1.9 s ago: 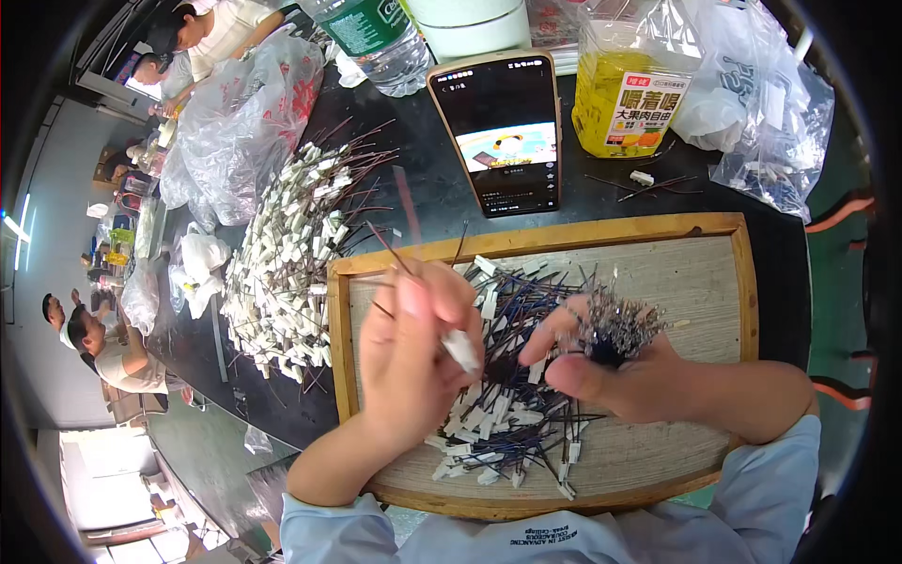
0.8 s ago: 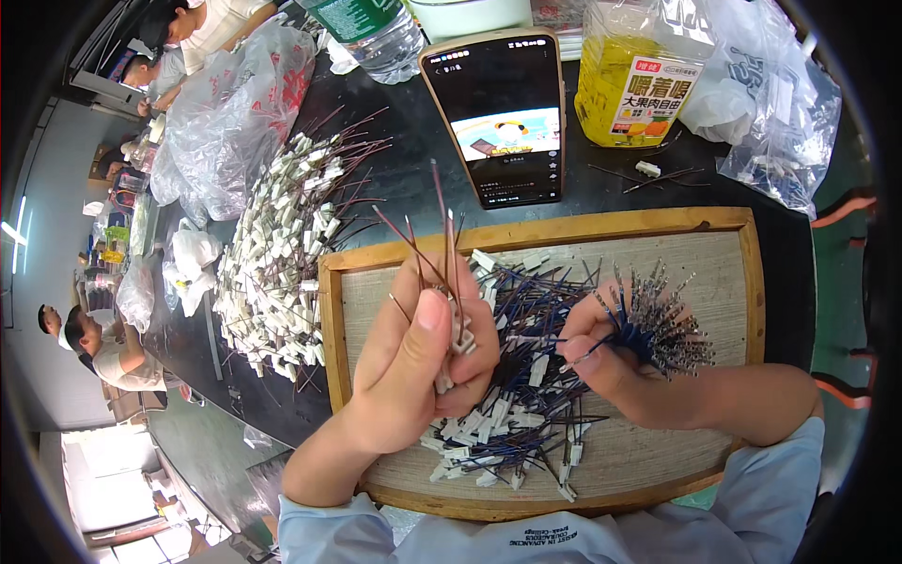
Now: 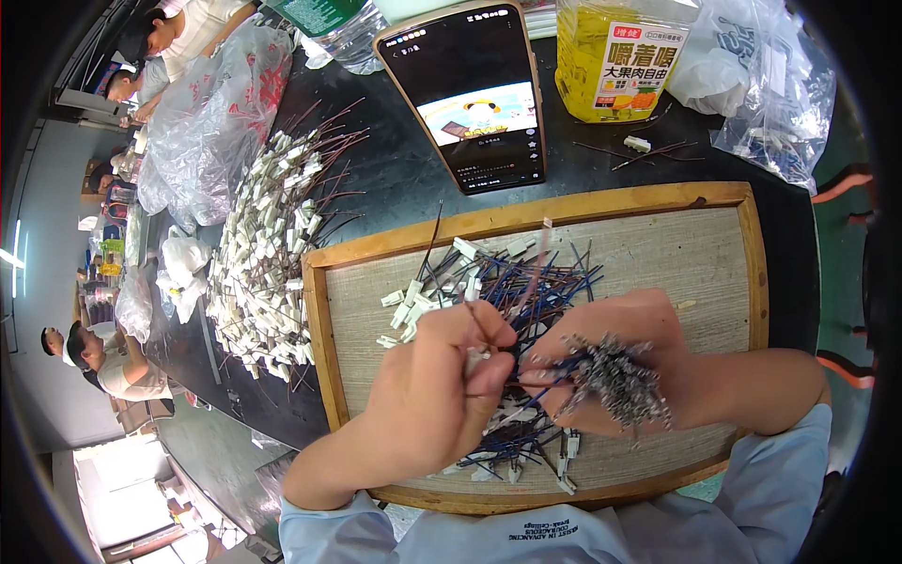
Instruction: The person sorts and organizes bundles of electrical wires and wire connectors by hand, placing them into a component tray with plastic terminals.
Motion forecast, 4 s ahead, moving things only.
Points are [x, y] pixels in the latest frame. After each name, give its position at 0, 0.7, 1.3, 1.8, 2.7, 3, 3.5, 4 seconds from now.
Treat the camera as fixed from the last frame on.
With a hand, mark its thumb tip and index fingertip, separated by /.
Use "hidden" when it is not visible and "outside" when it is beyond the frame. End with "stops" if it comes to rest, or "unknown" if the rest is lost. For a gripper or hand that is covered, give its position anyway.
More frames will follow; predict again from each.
bundle of blue wires with metal terminals: [612, 376] [636, 344] [632, 351] [626, 373] [636, 332] [653, 317] [629, 309] [642, 299]
small bunch of brown wires with white connectors: [486, 345] [356, 241] [462, 317] [491, 336] [442, 313] [390, 265] [428, 304] [447, 342]
left hand: [506, 363]/[487, 322] [360, 257]/[403, 258] [454, 326]/[499, 275] [501, 361]/[499, 281] [448, 317]/[458, 287] [384, 275]/[408, 248] [435, 309]/[437, 246] [480, 353]/[470, 321]
right hand: [543, 400]/[544, 360] [546, 375]/[556, 356] [544, 360]/[559, 342] [544, 387]/[553, 361] [543, 333]/[548, 322] [552, 349]/[545, 315] [549, 345]/[554, 315] [548, 345]/[549, 333]

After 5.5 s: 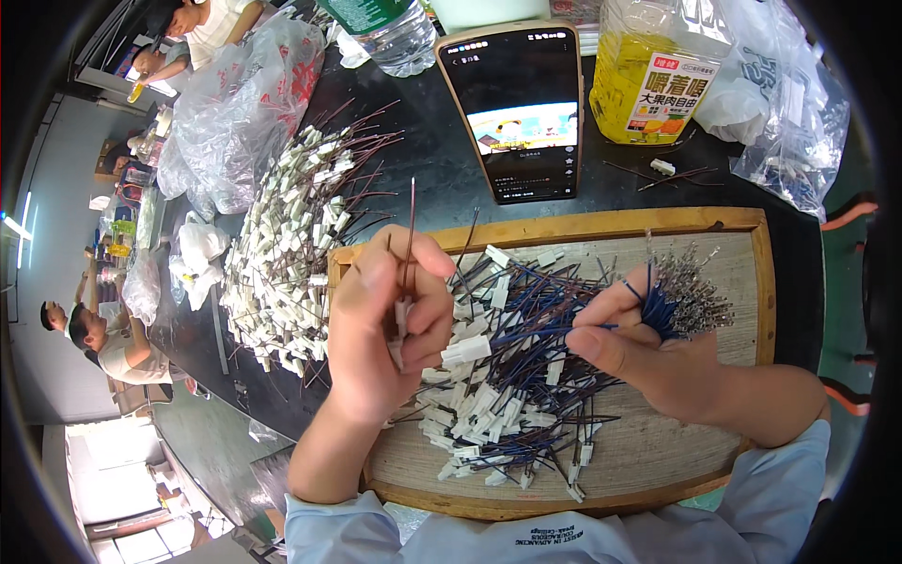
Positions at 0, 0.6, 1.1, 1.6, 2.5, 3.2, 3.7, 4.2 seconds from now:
bundle of blue wires with metal terminals: [676, 299] [618, 366] [607, 307] [645, 336] [626, 374] [645, 378] [654, 386] [659, 338]
small bunch of brown wires with white connectors: [403, 310] [443, 287] [447, 287] [485, 323] [545, 374] [548, 400] [556, 392] [456, 353]
left hand: [387, 256]/[445, 270] [403, 227]/[439, 240] [414, 230]/[450, 214] [475, 292]/[501, 237] [524, 332]/[558, 261] [531, 356]/[553, 263] [539, 349]/[559, 261] [475, 297]/[458, 296]
right hand: [580, 335]/[578, 329] [551, 378]/[573, 352] [564, 345]/[578, 321] [580, 344]/[586, 333] [572, 394]/[576, 351] [573, 385]/[569, 348] [580, 388]/[580, 347] [585, 352]/[580, 327]

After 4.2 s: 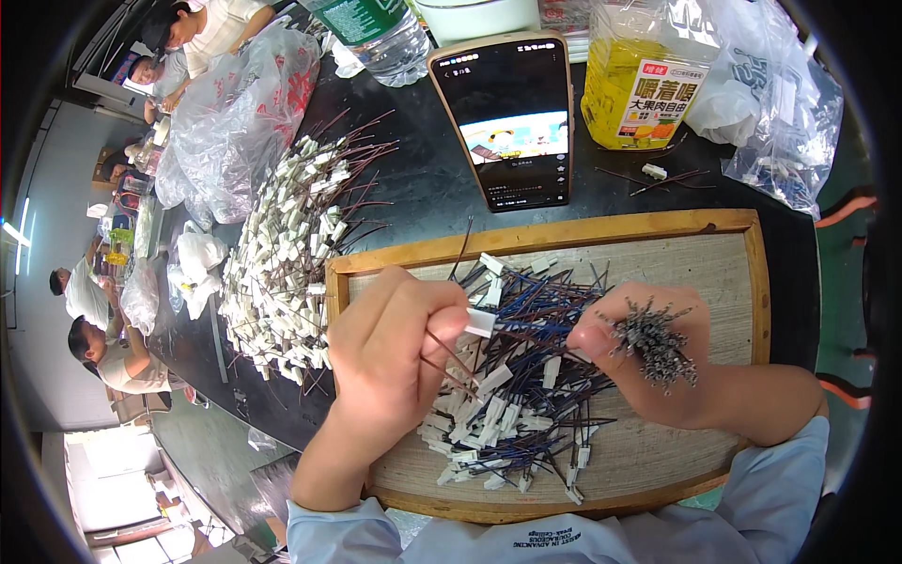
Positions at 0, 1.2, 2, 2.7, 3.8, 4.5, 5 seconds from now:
bundle of blue wires with metal terminals: [651, 341] [639, 332] [625, 378] [653, 326] [626, 346] [637, 292] [654, 278]
small bunch of brown wires with white connectors: [451, 360] [436, 280] [522, 349] [437, 273] [520, 331] [495, 324] hidden
left hand: [469, 305]/[452, 305] [405, 250]/[447, 269] [520, 357]/[526, 341] [412, 282]/[438, 281] [516, 344]/[529, 309] [506, 328]/[487, 294] [254, 164]/[258, 168]
right hand: [578, 356]/[573, 332] [573, 346]/[575, 342] [570, 381]/[561, 369] [570, 337]/[570, 324] [577, 373]/[557, 345] [574, 319]/[567, 323] [598, 287]/[612, 328]

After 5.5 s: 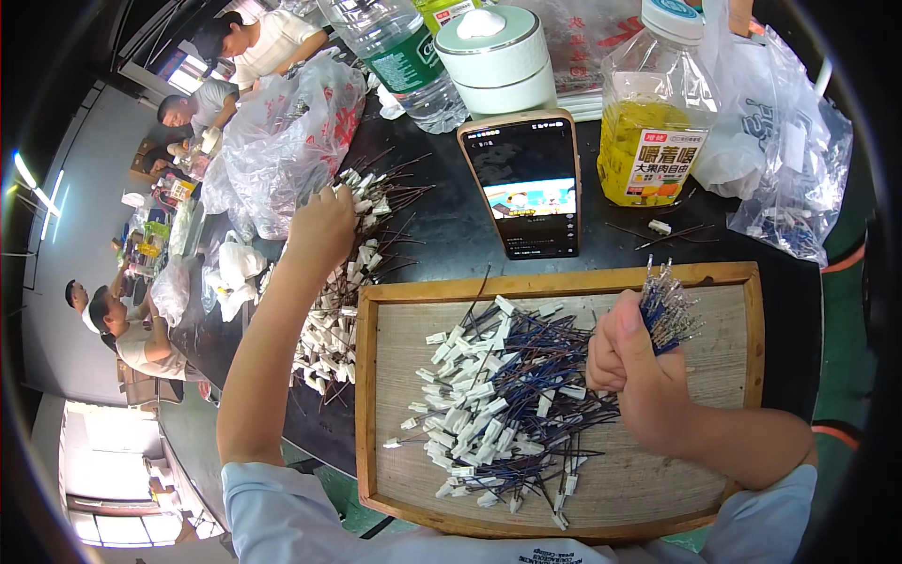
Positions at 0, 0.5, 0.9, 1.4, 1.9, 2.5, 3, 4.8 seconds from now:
bundle of blue wires with metal terminals: [664, 310] [636, 313] [629, 315] [623, 316] [618, 318] [613, 321] stops
handful of brown wires with white connectors: hidden hidden hidden hidden hidden [357, 175] [351, 185] [431, 196]
left hand: [338, 219]/[338, 206] [352, 189]/[351, 184] [422, 193]/[427, 169] [447, 228]/[393, 211] [416, 226]/[406, 220] [366, 180]/[367, 163] [348, 151]/[365, 150] [435, 220]/[426, 229]
right hand: [623, 300]/[623, 353] [592, 319]/[612, 361] [584, 323]/[607, 367] [579, 326]/[603, 366] [577, 328]/[604, 370] [572, 328]/[603, 381] stops

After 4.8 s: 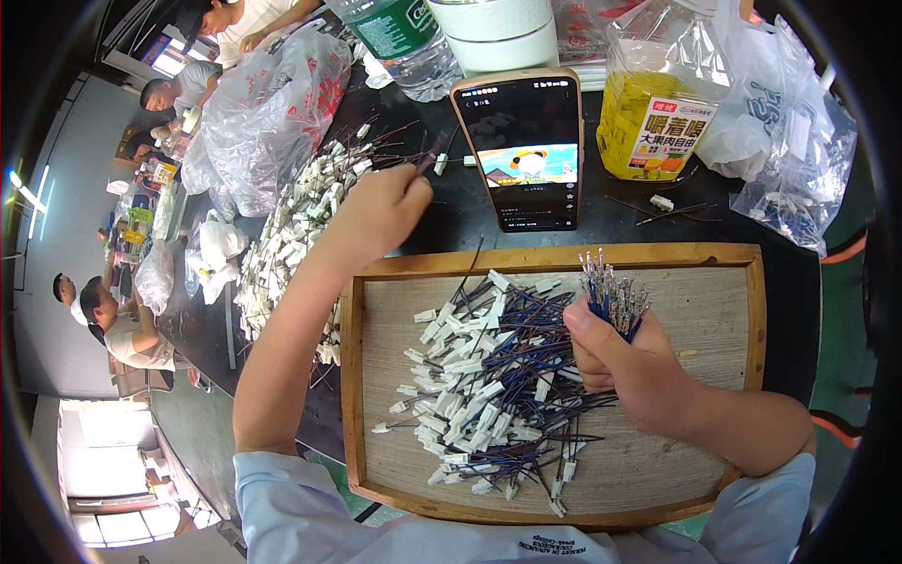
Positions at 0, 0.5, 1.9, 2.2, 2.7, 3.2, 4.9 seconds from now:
handful of brown wires with white connectors: [423, 164] [445, 136] hidden hidden [339, 161] [355, 165] [324, 169]
left hand: [427, 188]/[418, 199] [461, 140]/[451, 147] [465, 142]/[435, 158] [457, 154]/[437, 166] [331, 142]/[358, 148] [357, 138]/[370, 153] [324, 156]/[333, 167]

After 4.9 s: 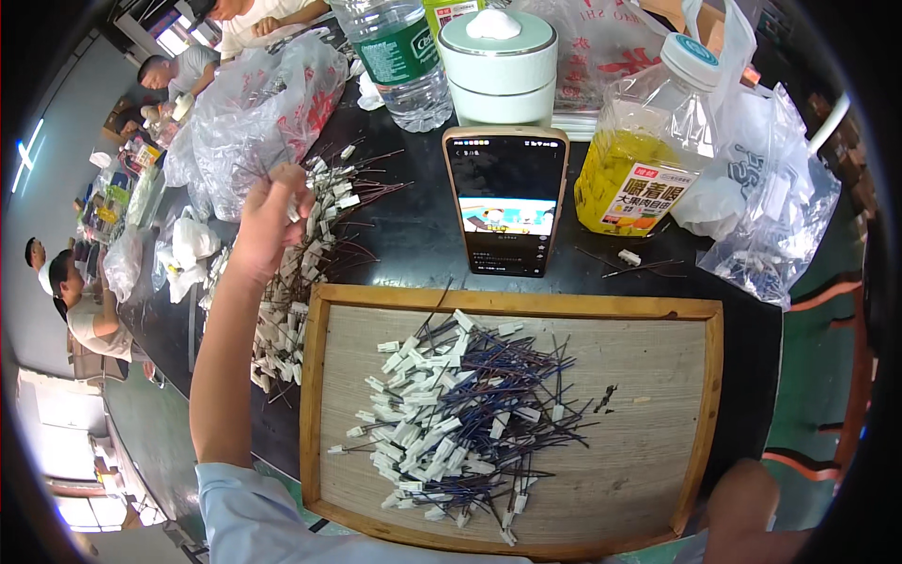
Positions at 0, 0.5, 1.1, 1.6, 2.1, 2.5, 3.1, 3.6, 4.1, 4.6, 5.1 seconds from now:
bundle of blue wires with metal terminals: hidden hidden hidden [744, 559] [627, 403] [617, 363] [607, 355] [606, 355] [603, 356] stops
handful of brown wires with white connectors: [289, 190] [347, 195] [282, 175] [343, 189] [352, 191] [340, 177] [293, 196] [344, 223] [289, 203] [331, 241] [356, 243]
left hand: [290, 176]/[298, 189] [335, 204]/[337, 193] [288, 145]/[299, 155] [326, 197]/[329, 185] [331, 206]/[328, 190] [331, 197]/[323, 177] [284, 157]/[301, 150] [333, 223]/[338, 206] [303, 197]/[311, 205] [330, 259]/[307, 255] [343, 252]/[335, 240]

